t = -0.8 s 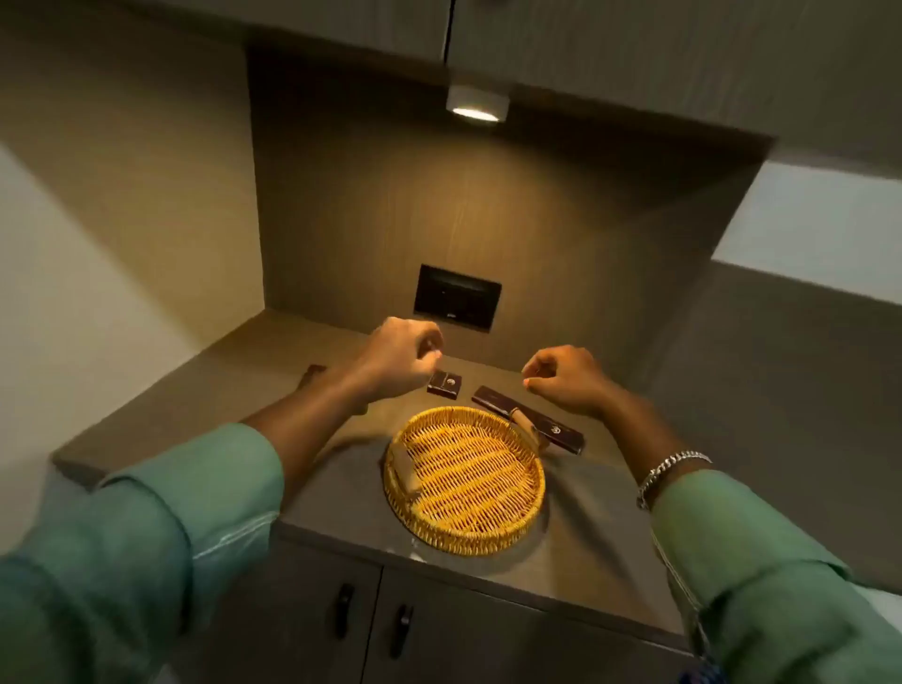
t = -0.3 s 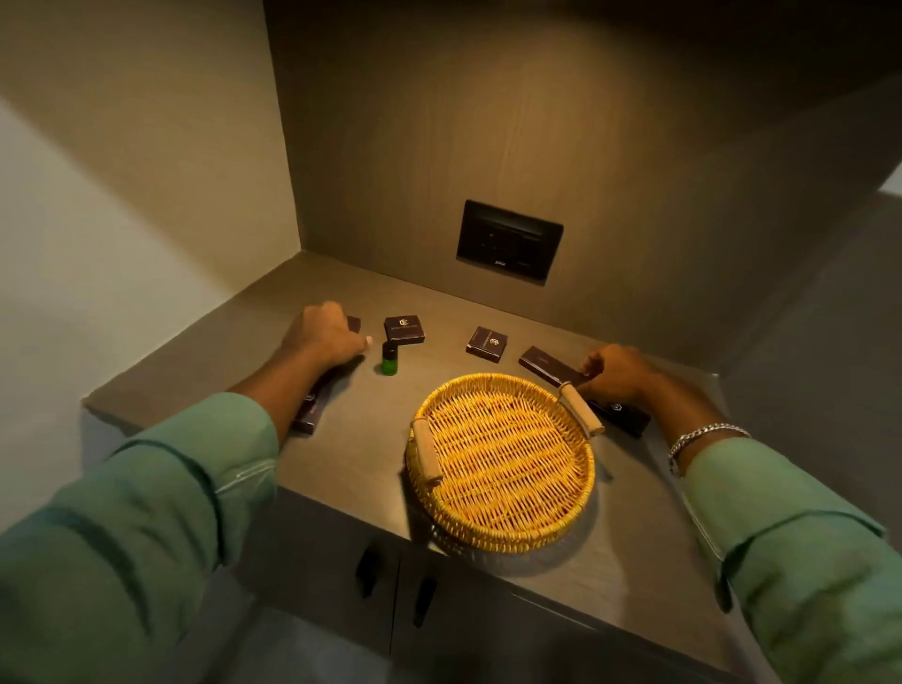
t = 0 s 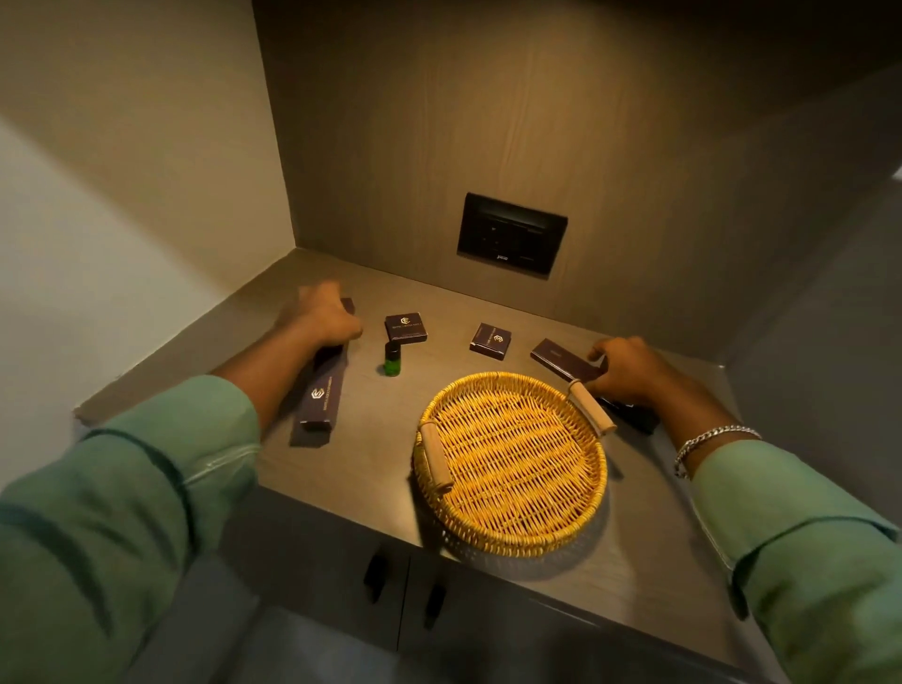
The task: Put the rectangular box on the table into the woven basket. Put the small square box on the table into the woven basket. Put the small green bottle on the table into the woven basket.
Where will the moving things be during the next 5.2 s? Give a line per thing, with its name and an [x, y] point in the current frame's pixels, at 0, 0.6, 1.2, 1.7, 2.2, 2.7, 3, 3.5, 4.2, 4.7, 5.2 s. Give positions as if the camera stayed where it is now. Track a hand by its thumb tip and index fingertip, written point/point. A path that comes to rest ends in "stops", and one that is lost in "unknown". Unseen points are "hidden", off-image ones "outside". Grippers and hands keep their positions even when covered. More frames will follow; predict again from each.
long dark brown rectangular box: [327, 372] [469, 434] [466, 454] [469, 443] stops
long dark brown rectangular box: [592, 381] [543, 402] [538, 426] [549, 428] stops
small square brown box: [406, 327] [406, 327] [406, 327] [414, 323] [423, 297] [522, 369] [518, 426] [512, 446] [504, 444] stops
small square brown box: [490, 340] [490, 340] [490, 340] [492, 336] [487, 328] [540, 430] [532, 483] [525, 491] [533, 497] stops
small green bottle with black cap: [392, 358] [392, 358] [392, 358] [392, 358] [392, 358] [392, 358] [392, 358] [392, 358] [392, 358] [476, 320] [493, 395]
left hand: [358, 329]/[340, 293] [485, 368]/[475, 322] [480, 389]/[452, 358] [413, 345]/[414, 321] [428, 316]/[424, 293] [534, 388]/[522, 356] [514, 443]/[513, 402] [512, 460]/[514, 414] [386, 353]/[403, 318] [492, 322]/[487, 302] [505, 412]/[503, 388]
right hand: [580, 390]/[590, 361] [529, 394]/[544, 368] [519, 425]/[538, 408] [500, 325]/[501, 308] [488, 350]/[488, 319] [528, 454]/[549, 423] [501, 499]/[529, 475] [502, 501]/[526, 483] [539, 462]/[544, 448] [592, 417]/[591, 407] [595, 421]/[595, 408]

